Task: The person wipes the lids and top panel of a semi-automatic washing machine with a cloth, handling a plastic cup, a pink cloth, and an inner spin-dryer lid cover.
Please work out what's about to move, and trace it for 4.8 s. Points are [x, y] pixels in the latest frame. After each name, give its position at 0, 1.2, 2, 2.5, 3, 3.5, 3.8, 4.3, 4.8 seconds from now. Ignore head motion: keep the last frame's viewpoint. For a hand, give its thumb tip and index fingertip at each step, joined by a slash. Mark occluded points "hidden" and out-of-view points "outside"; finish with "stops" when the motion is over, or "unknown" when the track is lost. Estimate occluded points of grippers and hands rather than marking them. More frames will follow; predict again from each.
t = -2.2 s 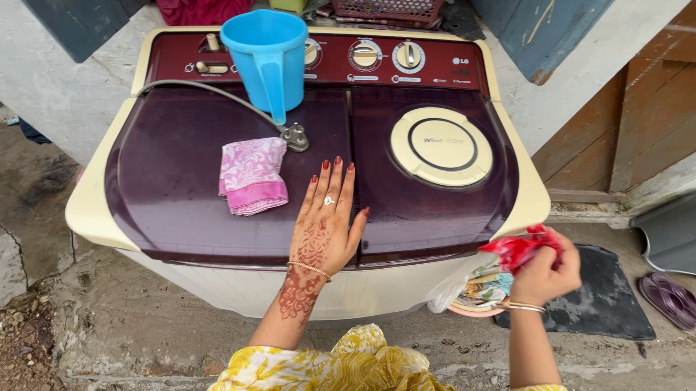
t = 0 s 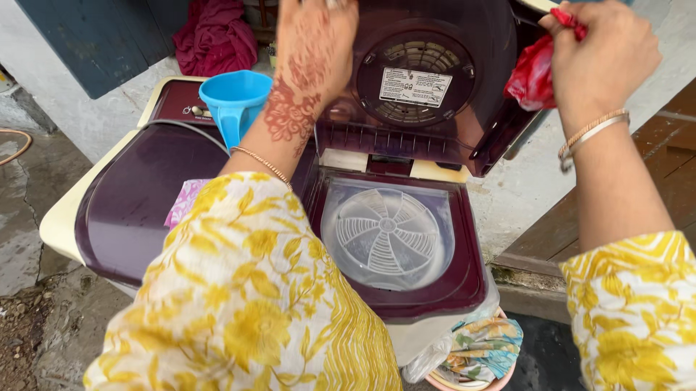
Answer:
red and white cloth: [534, 74] [534, 110] [468, 193] [407, 108] outside outside outside outside outside
maroon spin-dryer lid with round vent: [415, 78] [416, 98] [412, 92] stops
right hand: [556, 26]/[569, 18] [546, 59]/[565, 43] [493, 169]/[499, 166] [404, 133]/[414, 105] [332, 10]/outside [383, 19]/outside [345, 12]/outside [400, 32]/outside [431, 36]/outside

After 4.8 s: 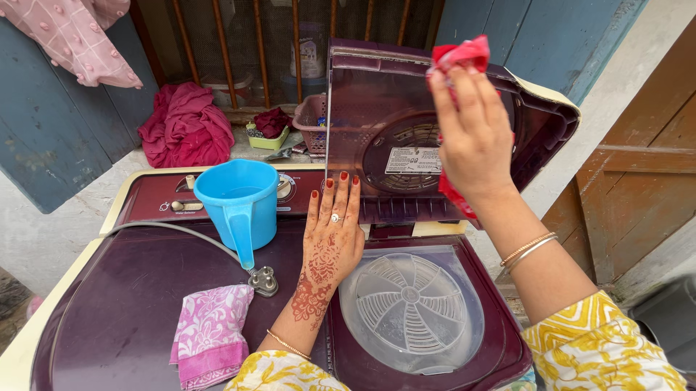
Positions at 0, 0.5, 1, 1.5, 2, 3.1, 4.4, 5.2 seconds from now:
red and white cloth: [460, 60] [444, 57] [476, 68] [518, 91] [533, 96] [523, 152] [526, 191] [523, 204]
right hand: [453, 107]/[436, 71] [447, 115]/[428, 69] [475, 121]/[461, 75] [506, 134]/[504, 86] [519, 135]/[520, 94] [537, 149]/[547, 103] [531, 188]/[556, 158] [534, 199]/[548, 173]

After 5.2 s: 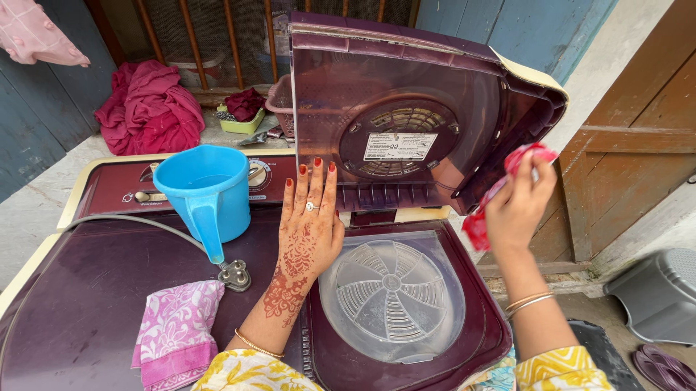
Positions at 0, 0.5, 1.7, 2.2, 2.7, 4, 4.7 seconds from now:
red and white cloth: [500, 185] [468, 221] [459, 224] [440, 180] [458, 151] [354, 141] [417, 145]
right hand: [511, 179]/[525, 152] [477, 210]/[483, 189] [460, 239]/[470, 211] [445, 209]/[439, 183] [467, 144]/[472, 110] [365, 118]/[366, 89] [439, 119]/[451, 83]

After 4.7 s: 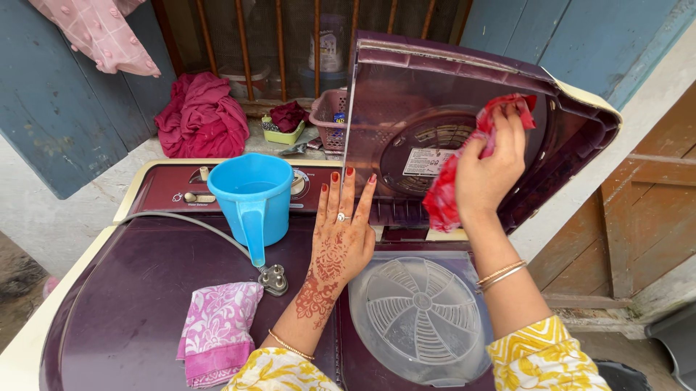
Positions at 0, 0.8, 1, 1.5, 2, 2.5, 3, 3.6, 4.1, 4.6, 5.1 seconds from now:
red and white cloth: [459, 163] [367, 160] [373, 157] [377, 154] [383, 213] [389, 227] [348, 220] [399, 208] [393, 218] [391, 237] [405, 221]
left hand: [363, 224]/[370, 178] [346, 218]/[332, 174] [348, 218]/[336, 172] [352, 220]/[340, 171] [352, 219]/[349, 172] [349, 213]/[337, 167] [386, 249]/[397, 225] [393, 266]/[381, 217] [375, 279]/[376, 224] stops
right hand: [483, 139]/[499, 105] [377, 150]/[364, 123] [384, 128]/[380, 90] [363, 188]/[356, 156] [345, 231]/[342, 212] [376, 246]/[364, 229] [354, 251]/[353, 228] [405, 231]/[403, 202] [392, 252]/[385, 217] [407, 246]/[396, 229] [404, 254]/[399, 217]

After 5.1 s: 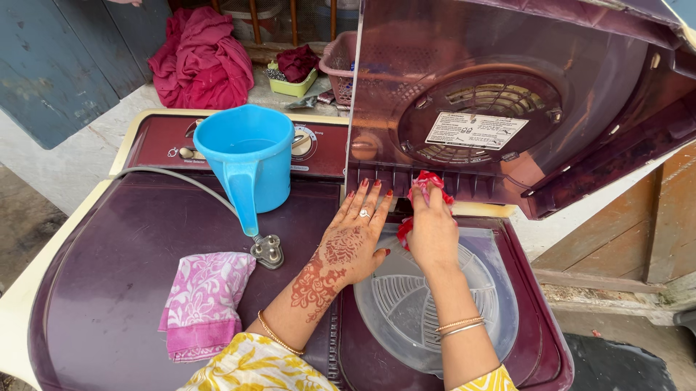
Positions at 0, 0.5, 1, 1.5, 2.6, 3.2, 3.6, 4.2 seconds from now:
red and white cloth: [424, 190] [423, 196] [457, 208] [460, 214] [503, 209] [495, 209] [464, 204] [465, 201]
left hand: [386, 251]/[386, 192] [386, 253]/[390, 195] [387, 253]/[393, 196] [421, 259]/[437, 200] [405, 262]/[420, 209] [406, 263]/[417, 211] [402, 262]/[409, 212] [402, 263]/[406, 207]
right hand: [420, 227]/[417, 185] [427, 229]/[420, 190] [471, 218]/[467, 181] [465, 228]/[461, 190] [492, 225]/[498, 195] [496, 224]/[501, 198] [457, 224]/[455, 202] [474, 211]/[468, 198]

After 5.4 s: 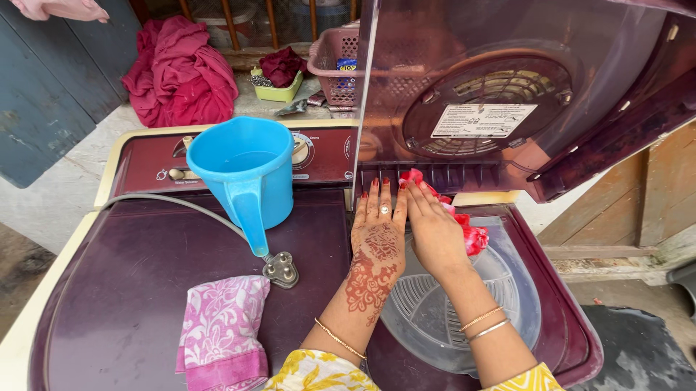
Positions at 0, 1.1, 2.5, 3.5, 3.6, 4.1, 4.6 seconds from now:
red and white cloth: [448, 210] [431, 191] [425, 200] [441, 196] [444, 196] [488, 266] [467, 257]
right hand: [423, 224]/[412, 188] [440, 213]/[432, 179] [413, 223]/[401, 203] [444, 214]/[434, 199] [453, 212]/[445, 200] [419, 246]/[411, 235] [403, 245]/[404, 244]

